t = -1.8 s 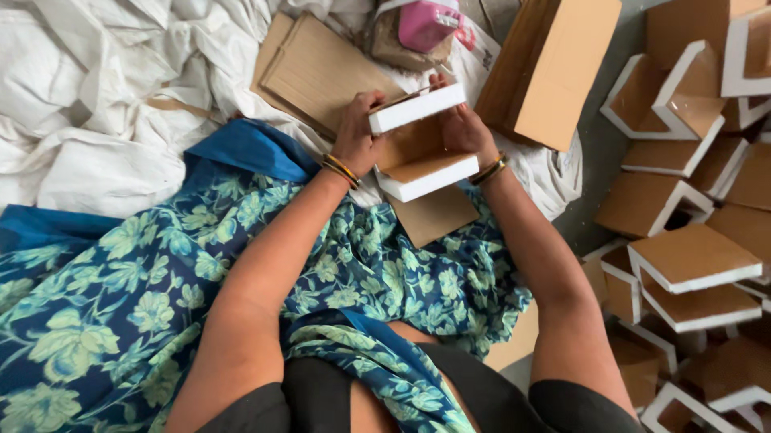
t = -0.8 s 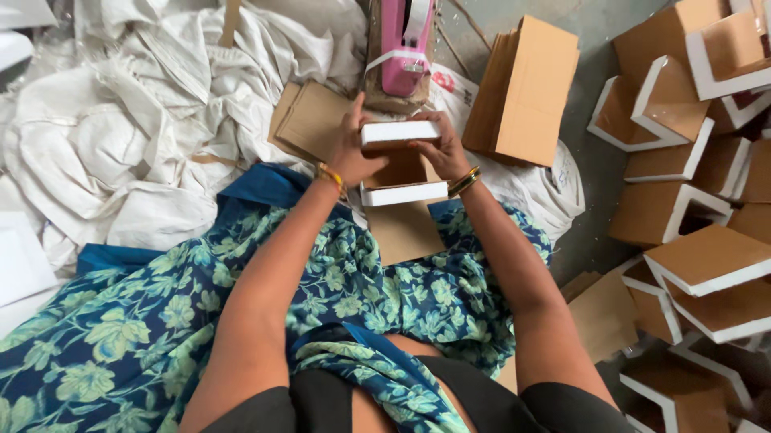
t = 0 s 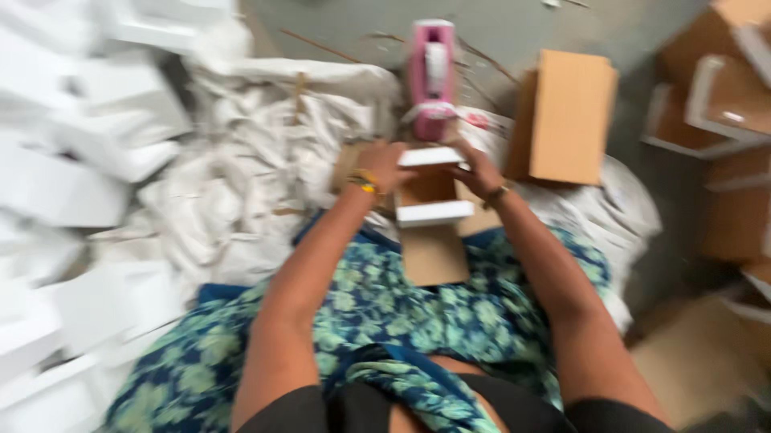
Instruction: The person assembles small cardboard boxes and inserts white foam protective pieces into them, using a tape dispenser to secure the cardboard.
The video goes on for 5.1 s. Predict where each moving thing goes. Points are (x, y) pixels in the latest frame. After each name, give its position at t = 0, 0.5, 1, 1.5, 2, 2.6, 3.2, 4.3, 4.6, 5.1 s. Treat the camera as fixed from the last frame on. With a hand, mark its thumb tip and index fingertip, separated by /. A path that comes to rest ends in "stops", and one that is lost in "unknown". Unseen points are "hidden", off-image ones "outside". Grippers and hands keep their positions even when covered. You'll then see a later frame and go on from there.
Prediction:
U-shaped white foam piece with cardboard cover: (430, 189) (429, 178) (434, 176) (436, 177) (433, 179) (430, 187) (435, 189) (445, 189) stops
left hand: (415, 176)/(404, 151) (421, 156)/(430, 135) (428, 145)/(434, 137) (445, 162)/(438, 137) (449, 162)/(426, 144) (439, 164)/(428, 146) (426, 173)/(428, 152) (442, 97)/(435, 103) (437, 154)/(436, 150) (423, 176)/(411, 131)
right hand: (447, 170)/(447, 146) (447, 159)/(451, 131) (445, 101)/(446, 105) (458, 169)/(456, 173) (476, 159)/(474, 150) (444, 146)/(448, 154) (444, 179)/(440, 163) (454, 169)/(453, 144) (458, 167)/(457, 146) (463, 170)/(459, 148)

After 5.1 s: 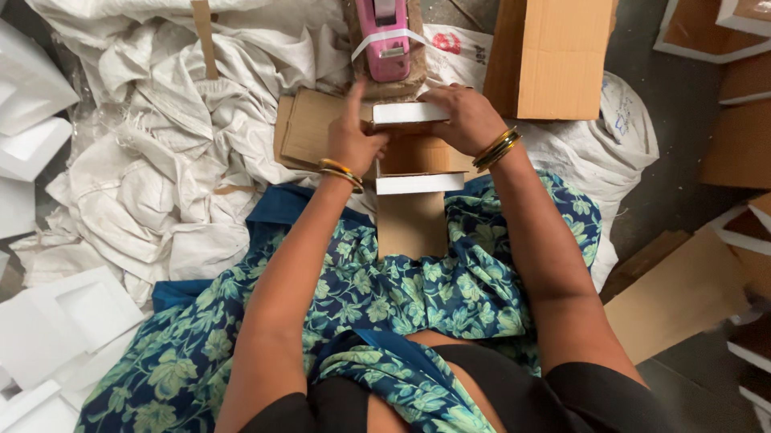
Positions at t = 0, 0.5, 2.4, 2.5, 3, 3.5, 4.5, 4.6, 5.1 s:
U-shaped white foam piece with cardboard cover: (414, 152) (422, 151) (404, 134) (418, 118) (408, 189) (421, 169) (418, 140) (415, 136) (418, 149)
left hand: (385, 138)/(363, 82) (400, 73)/(396, 77) (286, 120)/(252, 76) (252, 136)/(180, 73) (382, 172)/(362, 134) (397, 153)/(395, 123) (392, 91)/(391, 99) (393, 92)/(393, 99) (360, 84)/(372, 86)
right hand: (432, 127)/(424, 100) (438, 126)/(430, 101) (447, 125)/(435, 103) (448, 112)/(437, 93) (414, 156)/(401, 103) (428, 143)/(422, 115) (437, 129)/(422, 68) (432, 134)/(414, 80) (432, 125)/(413, 94)

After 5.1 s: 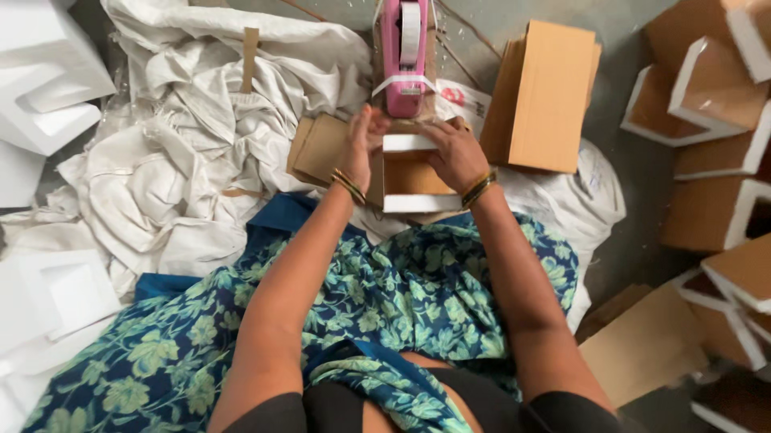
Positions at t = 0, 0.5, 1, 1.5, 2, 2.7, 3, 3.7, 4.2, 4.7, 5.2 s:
left hand: (371, 114)/(381, 117) (407, 72)/(400, 80) (404, 159)/(375, 118) (400, 147)/(382, 118) (401, 117)/(395, 124) (414, 144)/(410, 91) (400, 131)/(415, 95) (412, 148)/(419, 120) (428, 139)/(408, 121) (414, 155)/(409, 136) (410, 161)/(406, 139)
right hand: (431, 154)/(417, 126) (421, 154)/(417, 126) (431, 152)/(424, 124) (435, 152)/(425, 125) (428, 150)/(417, 124) (409, 144)/(404, 119) (446, 84)/(447, 79) (442, 152)/(441, 157) (453, 141)/(441, 142) (426, 107)/(432, 111) (435, 141)/(427, 140)

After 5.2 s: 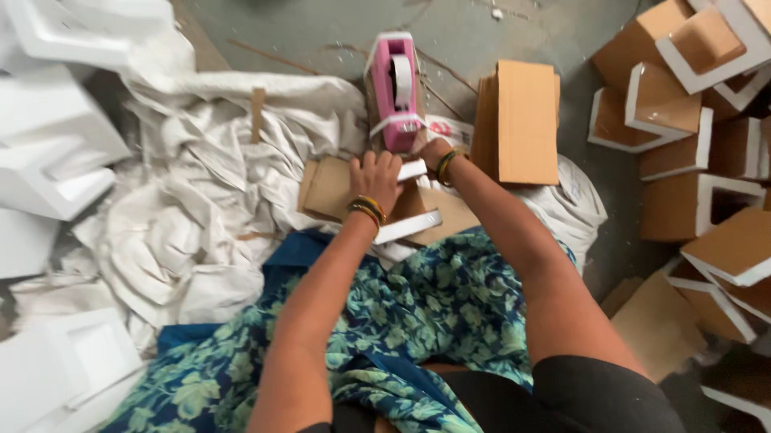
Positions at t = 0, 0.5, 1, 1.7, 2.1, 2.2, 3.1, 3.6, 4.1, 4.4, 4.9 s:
U-shaped white foam piece with cardboard cover: (405, 201) (392, 193) (421, 179) (417, 178) (404, 184) (402, 183) (403, 189) (413, 199) (416, 204) (404, 222) (404, 233)
left hand: (400, 185)/(396, 165) (393, 176)/(371, 164) (385, 129)/(372, 129) (410, 153)/(408, 163) (413, 183)/(411, 194) (409, 181)/(405, 190) (417, 210)/(414, 209) (417, 132)/(401, 141) (412, 161)/(405, 167) (396, 207)/(392, 201) (398, 222)/(388, 197)
right hand: (420, 165)/(412, 165) (423, 182)/(423, 177) (435, 167)/(427, 140) (431, 167)/(426, 146) (427, 171)/(423, 150) (426, 171)/(421, 150) (425, 178)/(419, 156) (434, 184)/(427, 162) (436, 196)/(428, 172) (427, 234)/(417, 213) (431, 247)/(418, 229)

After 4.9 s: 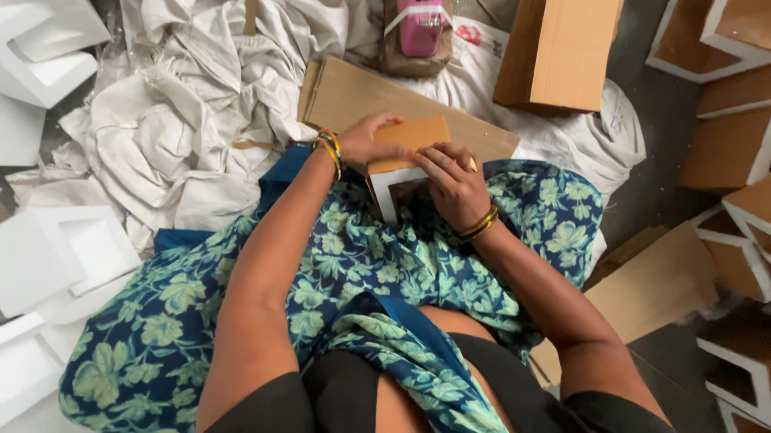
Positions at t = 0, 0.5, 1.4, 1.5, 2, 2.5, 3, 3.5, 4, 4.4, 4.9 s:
U-shaped white foam piece with cardboard cover: (406, 162) (424, 158) (431, 156) (432, 155) (433, 159) (433, 155) (430, 155) (421, 169) (431, 176) (412, 175) (430, 168)
left hand: (402, 152)/(395, 124) (348, 92)/(362, 94) (408, 194)/(390, 124) (408, 194)/(404, 139) (428, 163)/(427, 152) (432, 163)/(425, 157) (429, 158)/(422, 150) (420, 140)/(410, 133) (453, 170)/(431, 125) (467, 153)/(443, 108) (430, 148)/(416, 110)
right hand: (431, 178)/(419, 156) (453, 149)/(466, 128) (460, 146)/(462, 125) (461, 143)/(464, 124) (455, 145)/(456, 129) (456, 141)/(460, 127) (453, 144)/(457, 126) (446, 156)/(448, 133) (449, 162)/(449, 137) (447, 153)/(448, 144) (451, 154)/(446, 136)

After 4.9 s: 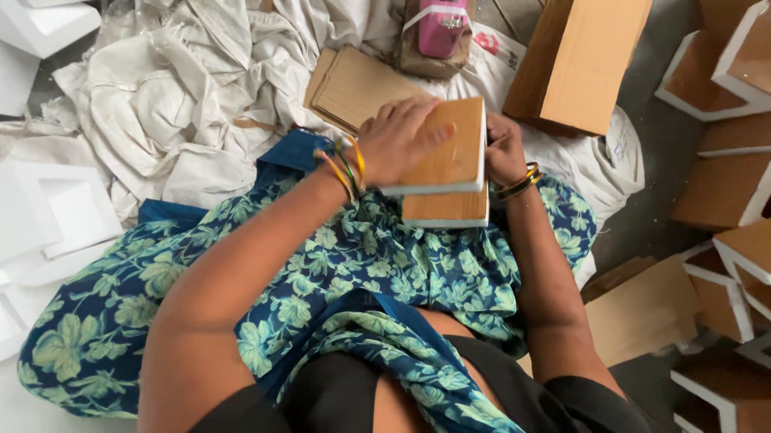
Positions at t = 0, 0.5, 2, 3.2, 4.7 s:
U-shaped white foam piece with cardboard cover: (440, 159) (547, 90) hidden hidden hidden
flat brown cardboard strip: (365, 90) (365, 90) (398, 107) (395, 118) (380, 89)
plain white U-shaped foam piece: hidden hidden hidden outside (446, 110)
left hand: (446, 137)/(436, 96) (347, 55)/(380, 67) (373, 121)/(366, 108) outside (381, 86)/(378, 74)
right hand: (463, 146)/(460, 127) (544, 115)/(529, 95) (463, 143)/(483, 104) (425, 181)/(447, 106) (467, 124)/(500, 75)

